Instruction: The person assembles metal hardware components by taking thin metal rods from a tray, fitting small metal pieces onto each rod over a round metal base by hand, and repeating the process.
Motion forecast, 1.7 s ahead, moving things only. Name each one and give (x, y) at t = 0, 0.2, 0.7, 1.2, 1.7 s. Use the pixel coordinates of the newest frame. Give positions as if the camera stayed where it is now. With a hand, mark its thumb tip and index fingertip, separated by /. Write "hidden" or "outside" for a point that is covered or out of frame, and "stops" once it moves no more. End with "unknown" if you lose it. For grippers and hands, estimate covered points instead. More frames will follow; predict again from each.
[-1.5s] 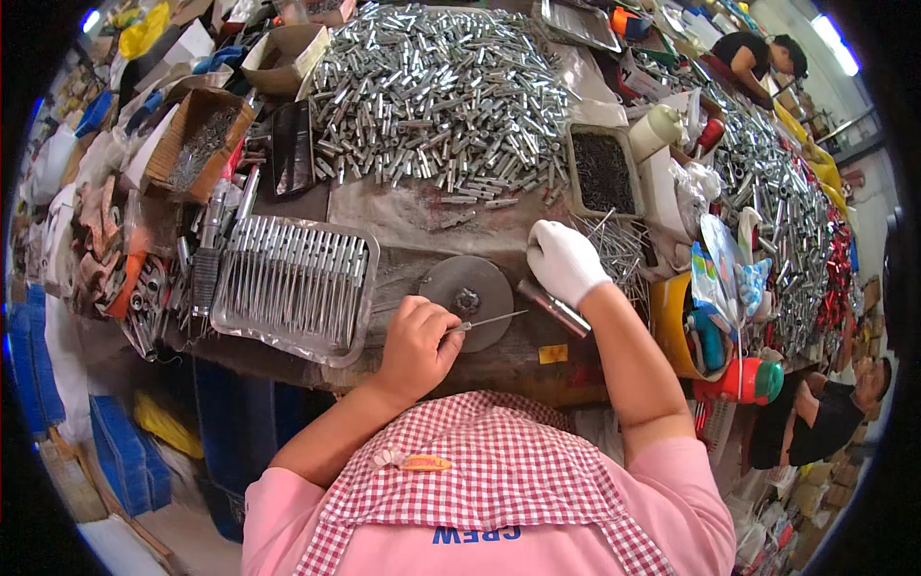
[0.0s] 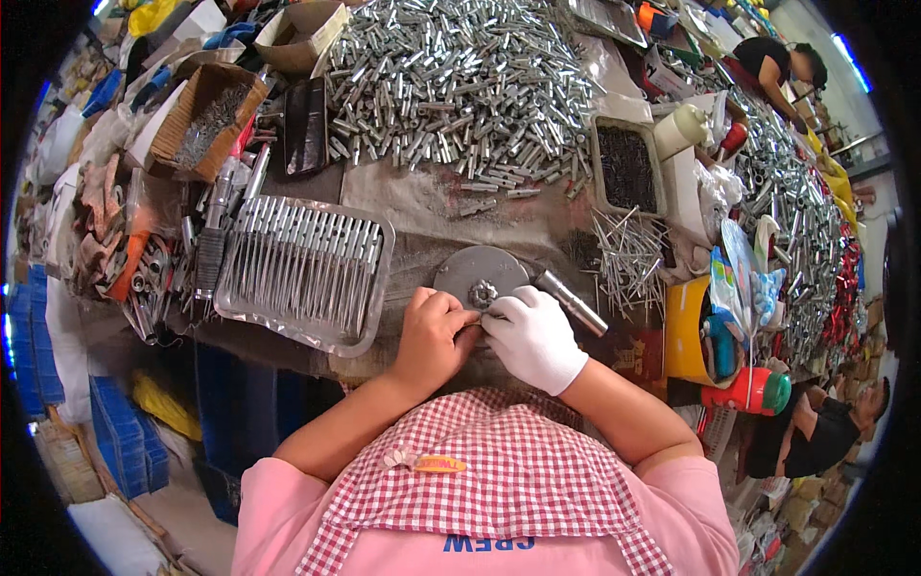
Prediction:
thin metal rod with silver sleeve: (479, 318) (500, 320) (496, 320) (497, 321) (404, 286)
thick steel cylinder tool: (573, 302) (560, 297) (517, 341) (578, 311) hidden
left hand: (477, 333)/(477, 319) (473, 332)/(473, 319) (475, 331)/(472, 318) (475, 328)/(473, 321) (407, 291)/(401, 245)
right hand: (493, 343)/(491, 326) (550, 327)/(556, 289) (524, 370)/(529, 323) (577, 337)/(587, 297) (529, 293)/(536, 270)

